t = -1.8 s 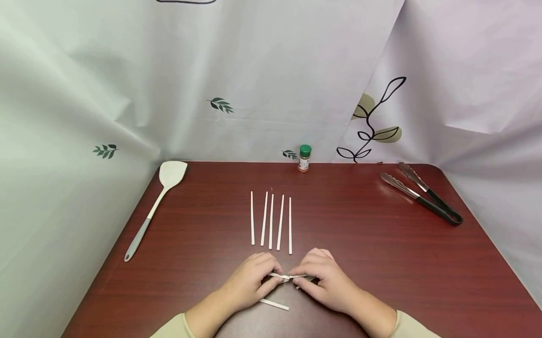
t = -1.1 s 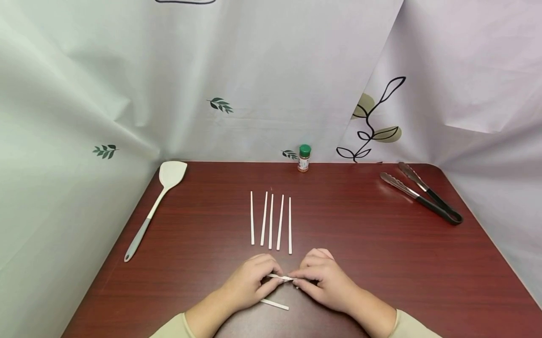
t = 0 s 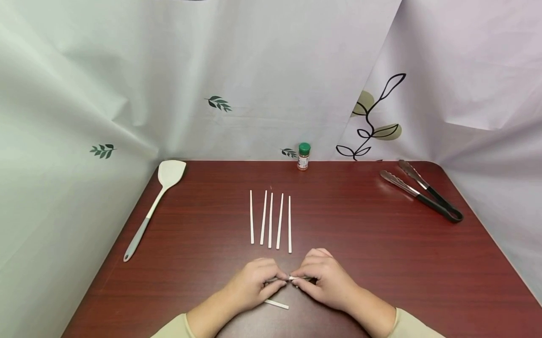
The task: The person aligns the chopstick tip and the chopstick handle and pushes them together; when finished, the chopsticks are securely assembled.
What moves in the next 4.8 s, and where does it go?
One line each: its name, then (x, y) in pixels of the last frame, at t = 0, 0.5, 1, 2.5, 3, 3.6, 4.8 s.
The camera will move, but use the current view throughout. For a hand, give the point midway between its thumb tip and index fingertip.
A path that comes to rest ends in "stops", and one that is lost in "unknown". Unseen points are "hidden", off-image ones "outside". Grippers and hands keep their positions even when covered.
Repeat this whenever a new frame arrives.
white chopstick handle: (274, 279) (274, 278) (286, 268) (306, 256) (303, 252) (299, 237) (298, 238)
white chopstick tip: (302, 277) (302, 276) (319, 259) (308, 221) (300, 220) (297, 211) (298, 209)
left hand: (283, 285) (284, 286) (283, 275) (307, 272) (303, 265) (299, 258) (292, 284)
right hand: (288, 284) (287, 283) (304, 252) (301, 215) (298, 224) (296, 228) (305, 279)

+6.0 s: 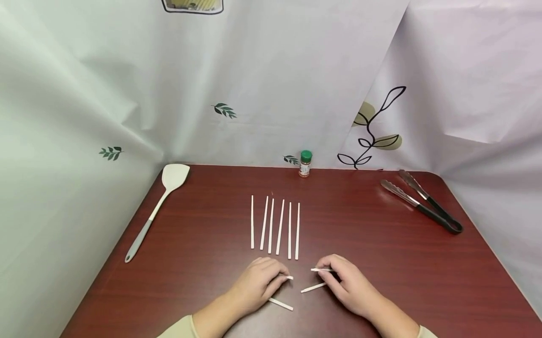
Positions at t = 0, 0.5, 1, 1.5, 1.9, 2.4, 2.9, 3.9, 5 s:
white chopstick handle: (282, 276) (286, 279) (288, 284) (289, 286) (290, 286) (291, 286) (292, 285) (309, 276) (335, 291)
white chopstick tip: (324, 270) (316, 282) (315, 288) (316, 289) (317, 289) (317, 286) (316, 287) (333, 258) (338, 251)
left hand: (285, 281) (287, 283) (292, 291) (293, 293) (293, 294) (292, 293) (295, 292) (299, 295) (336, 315)
right hand: (314, 275) (307, 285) (301, 293) (301, 293) (301, 294) (303, 293) (302, 292) (324, 256) (336, 241)

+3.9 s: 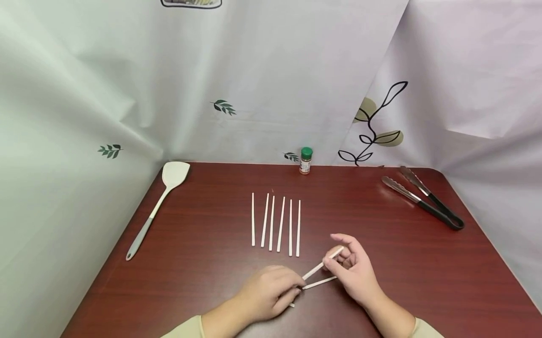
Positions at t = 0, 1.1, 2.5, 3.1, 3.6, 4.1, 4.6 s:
white chopstick handle: (310, 273) (336, 288) (323, 253) (316, 243) (317, 247) stops
white chopstick tip: (334, 255) (339, 248) (321, 227) (312, 219) stops
left hand: (300, 292) (337, 312) (330, 279) (323, 268) (322, 269) (319, 272) (323, 275)
right hand: (325, 253) (337, 238) (323, 246) (319, 253) (321, 262) (324, 270) (323, 273)

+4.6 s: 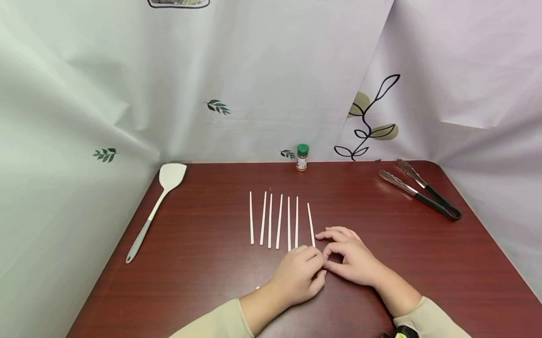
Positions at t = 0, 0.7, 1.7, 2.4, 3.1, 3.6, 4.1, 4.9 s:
white chopstick handle: (258, 287) (258, 287) (258, 287) (266, 287) (277, 261) (284, 259) (284, 259) (289, 264)
white chopstick tip: hidden (314, 241) (327, 234) (335, 228) (331, 234) (325, 244) (325, 252) (321, 263)
left hand: (322, 271) (318, 274) (272, 276) (261, 293) (278, 265) (288, 264) (287, 263) (290, 270)
right hand: (322, 268) (326, 247) (330, 237) (332, 229) (330, 236) (320, 248) (315, 254) (310, 266)

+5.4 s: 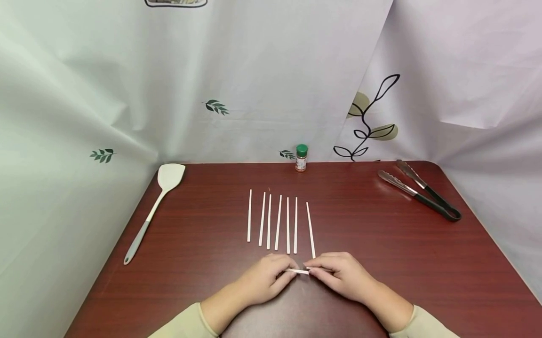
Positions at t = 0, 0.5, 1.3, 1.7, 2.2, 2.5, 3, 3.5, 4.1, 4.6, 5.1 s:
white chopstick handle: (293, 270) (293, 269) (294, 271) (295, 270) (295, 269) (294, 269) (293, 270) (313, 260) (329, 255) (328, 247) (334, 247)
white chopstick tip: (318, 269) (322, 271) (321, 272) (321, 271) (321, 270) (322, 270) (324, 270) (334, 237) (327, 220) (323, 217) (322, 216)
left hand: (294, 277) (294, 276) (297, 276) (298, 275) (298, 275) (297, 275) (293, 274) (308, 279) (330, 272) (328, 260) (323, 258)
right hand: (304, 274) (306, 276) (304, 279) (304, 278) (303, 277) (304, 277) (307, 271) (326, 237) (325, 217) (318, 221) (315, 224)

